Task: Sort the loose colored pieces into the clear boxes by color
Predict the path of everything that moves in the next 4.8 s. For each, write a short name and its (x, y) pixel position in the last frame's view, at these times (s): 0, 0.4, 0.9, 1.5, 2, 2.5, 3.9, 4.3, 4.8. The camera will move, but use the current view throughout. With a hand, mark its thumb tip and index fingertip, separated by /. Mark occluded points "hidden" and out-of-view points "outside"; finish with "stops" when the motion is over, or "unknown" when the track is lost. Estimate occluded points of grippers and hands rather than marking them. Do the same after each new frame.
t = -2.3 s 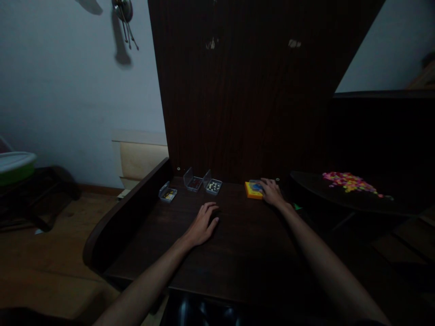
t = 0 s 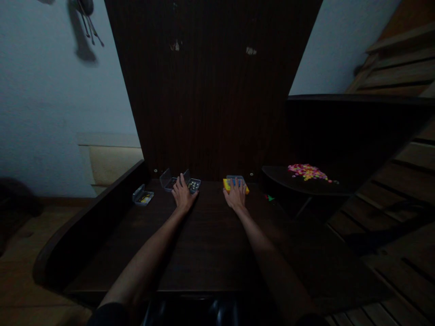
clear box with white pieces: (193, 184) (193, 184) (194, 186) (205, 204) (206, 208) (206, 208) (216, 194) (233, 180) (233, 178)
left hand: (196, 191)/(180, 174) (196, 191)/(180, 174) (196, 194)/(183, 177) (198, 212)/(199, 190) (201, 213)/(206, 201) (201, 213)/(206, 205) (194, 201)/(193, 188) (189, 199)/(185, 187) (188, 197)/(184, 187)
right hand: (225, 189)/(230, 180) (224, 190)/(229, 180) (224, 188)/(230, 176) (207, 214)/(213, 185) (206, 214)/(202, 199) (207, 213)/(201, 201) (218, 199)/(216, 189) (236, 183)/(234, 177) (237, 182)/(234, 175)

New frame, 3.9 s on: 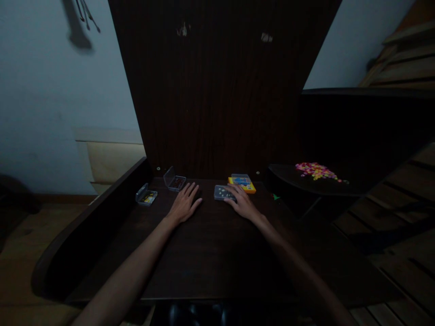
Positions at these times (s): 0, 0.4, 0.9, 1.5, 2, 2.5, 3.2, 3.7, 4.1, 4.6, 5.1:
clear box with white pieces: (223, 193) (239, 179) (238, 176) (238, 175) (238, 175) (238, 175) (238, 175) (241, 176) stops
clear box with dark red pieces: (175, 181) (175, 181) (175, 181) (181, 181) (190, 183) (198, 186) (206, 191) (215, 201) (216, 205) stops
left hand: (201, 200)/(199, 186) (195, 198)/(189, 185) (193, 196)/(189, 185) (194, 198)/(193, 188) (199, 202)/(201, 191) (205, 207)/(207, 197) (208, 215)/(216, 202) (209, 214)/(212, 203) (209, 214)/(205, 187) (209, 214)/(215, 202) (210, 216)/(216, 205)
right hand: (226, 198)/(223, 188) (243, 181)/(241, 175) (244, 180)/(241, 173) (244, 180)/(241, 173) (241, 181)/(242, 173) (241, 181)/(242, 174) (238, 184)/(239, 172) (219, 215)/(226, 184) (220, 213)/(225, 185) (219, 217)/(214, 200) (219, 214)/(212, 202)

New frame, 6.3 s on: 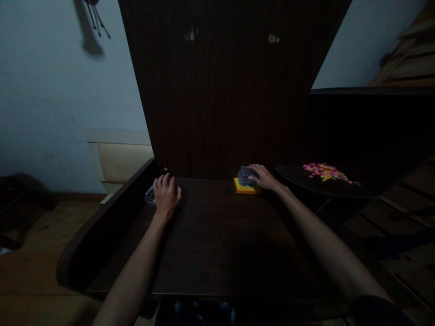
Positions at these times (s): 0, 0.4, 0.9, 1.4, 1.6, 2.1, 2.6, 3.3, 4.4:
clear box with yellow pieces: (150, 197) (157, 196) (165, 195) (173, 194) (190, 199) (223, 216) (218, 217) (222, 216) (250, 168)
left hand: (178, 187)/(175, 178) (167, 186)/(161, 180) (162, 188)/(158, 185) (167, 189)/(167, 182) (184, 193)/(188, 184) (219, 213)/(225, 201) (217, 224)/(224, 209) (218, 222)/(224, 212) (215, 215)/(216, 214)
right hand: (249, 177)/(245, 169) (249, 177)/(244, 169) (248, 178)/(244, 166) (246, 187)/(243, 172) (234, 202)/(232, 185) (218, 227)/(219, 198) (222, 223)/(217, 209) (222, 222)/(216, 208) (254, 171)/(250, 166)

